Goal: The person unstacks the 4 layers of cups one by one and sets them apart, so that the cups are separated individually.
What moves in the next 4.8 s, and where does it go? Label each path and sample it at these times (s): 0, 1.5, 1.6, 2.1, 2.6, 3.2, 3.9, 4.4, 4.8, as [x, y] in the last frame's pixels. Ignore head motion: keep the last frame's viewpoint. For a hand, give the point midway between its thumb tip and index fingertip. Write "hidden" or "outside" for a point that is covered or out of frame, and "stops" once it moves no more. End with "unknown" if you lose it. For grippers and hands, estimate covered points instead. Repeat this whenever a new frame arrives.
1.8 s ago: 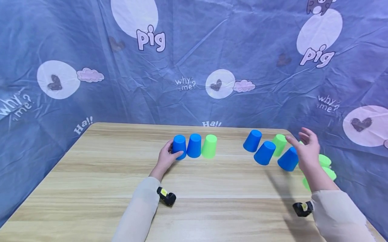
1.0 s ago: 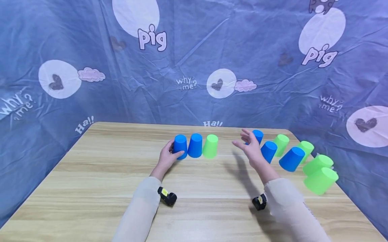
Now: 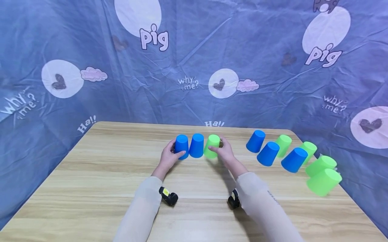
green plastic cup: [212, 146] [228, 145] [232, 146] [247, 150] [262, 158] [280, 164] [291, 169] stops
right hand: [217, 143] [234, 141] [237, 142] [254, 147] [272, 153] [289, 160] [300, 164] unknown

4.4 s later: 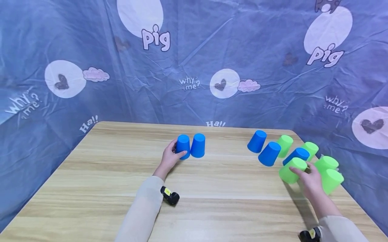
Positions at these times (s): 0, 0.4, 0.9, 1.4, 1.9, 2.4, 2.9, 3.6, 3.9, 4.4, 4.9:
blue plastic cup: [198, 146] [198, 146] [198, 146] [198, 146] [198, 146] [198, 146] [198, 146] [198, 145] [198, 145] [201, 145] [218, 145]

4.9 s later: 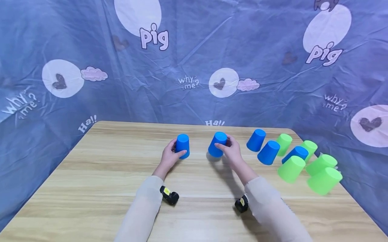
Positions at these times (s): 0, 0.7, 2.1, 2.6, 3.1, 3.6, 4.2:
blue plastic cup: [218, 145] [241, 152] [259, 165] stops
blue plastic cup: [182, 146] [182, 146] [182, 146] [182, 146] [182, 146] [184, 147] [196, 144]
right hand: [223, 140] [249, 147] [270, 160] stops

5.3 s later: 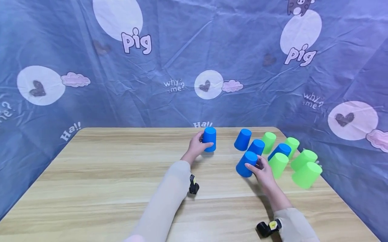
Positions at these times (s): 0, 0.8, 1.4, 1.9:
blue plastic cup: [209, 139] [224, 145] stops
left hand: [213, 137] [228, 142] stops

